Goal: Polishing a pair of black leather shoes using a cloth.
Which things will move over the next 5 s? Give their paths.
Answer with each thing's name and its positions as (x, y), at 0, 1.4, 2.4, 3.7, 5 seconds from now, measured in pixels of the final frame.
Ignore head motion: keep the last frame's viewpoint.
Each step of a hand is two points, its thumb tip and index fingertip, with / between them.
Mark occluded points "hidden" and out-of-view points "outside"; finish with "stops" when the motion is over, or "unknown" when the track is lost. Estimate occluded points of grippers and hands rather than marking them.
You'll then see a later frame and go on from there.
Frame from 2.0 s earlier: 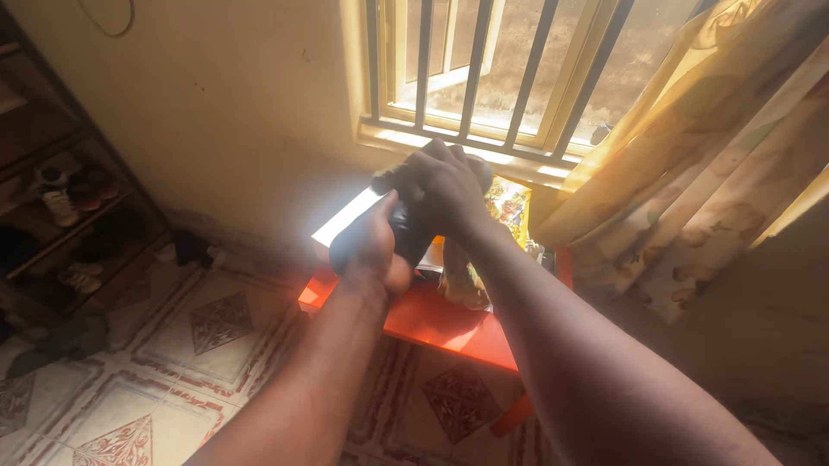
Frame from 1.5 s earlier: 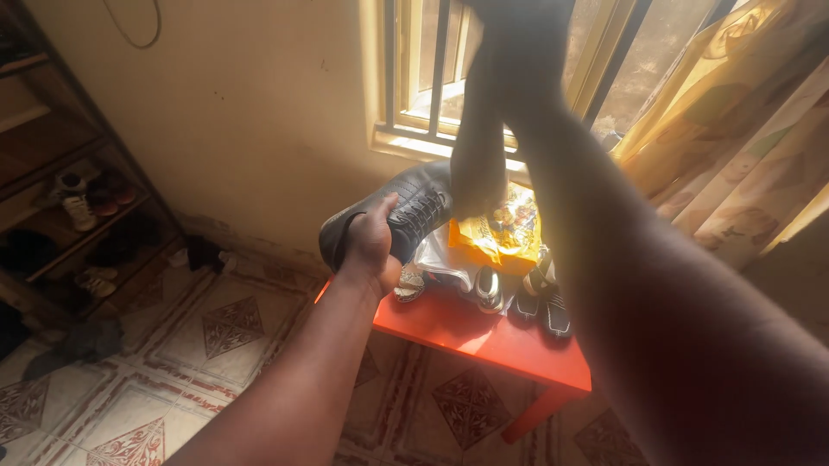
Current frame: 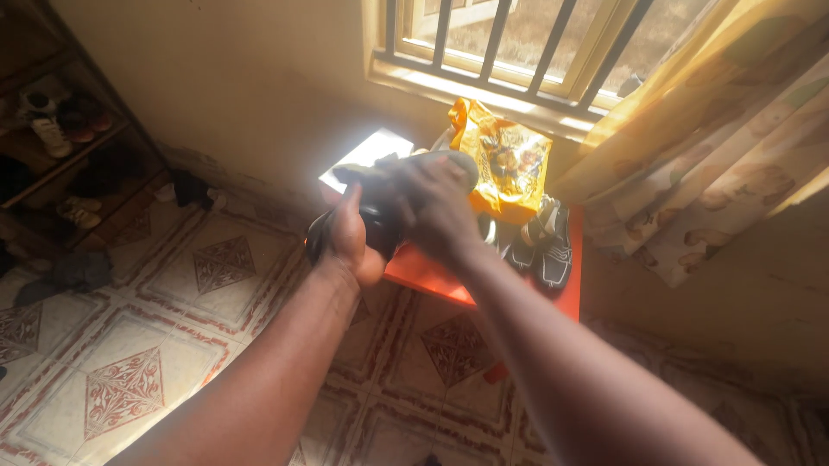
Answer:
black leather lace-up shoe: (386, 214) (370, 211) (377, 215) (371, 208) (422, 248)
stained beige polishing cloth: (395, 179) (368, 215) (400, 156) (411, 166) (435, 218)
left hand: (351, 182)/(391, 176) (317, 195)/(364, 195) (340, 177)/(380, 169) (396, 210)/(404, 205) (428, 250)/(425, 266)
right hand: (392, 196)/(385, 169) (364, 243)/(347, 209) (402, 164)/(407, 155) (420, 169)/(413, 156) (432, 232)/(436, 217)

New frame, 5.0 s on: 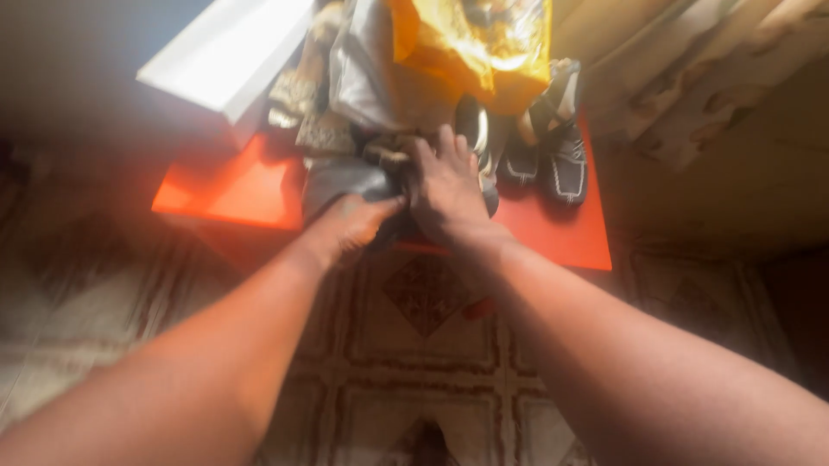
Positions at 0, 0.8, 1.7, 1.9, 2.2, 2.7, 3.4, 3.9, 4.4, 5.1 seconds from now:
black leather lace-up shoe: (389, 201) (387, 176) (417, 175) (412, 171) (401, 182) (419, 151) (413, 159) (399, 172) (398, 181) (401, 183)
stained beige polishing cloth: (404, 153) (379, 132) (334, 141) (331, 125) (331, 126) (328, 91) (364, 116) (419, 137) (412, 157) (436, 195)
left hand: (400, 202)/(398, 225) (399, 187)/(401, 200) (422, 198)/(411, 213) (429, 196)/(418, 212) (394, 205)/(386, 217) (386, 226)/(380, 237) (408, 172)/(394, 193) (400, 152)/(392, 177) (391, 154)/(386, 173) (397, 147)/(378, 176)
right hand: (405, 175)/(406, 150) (388, 157)/(385, 133) (290, 183)/(284, 176) (264, 190)/(278, 197) (347, 138)/(336, 127) (285, 158)/(293, 156) (294, 169)/(290, 162) (411, 151)/(415, 130) (406, 189)/(417, 163) (421, 232)/(450, 204)

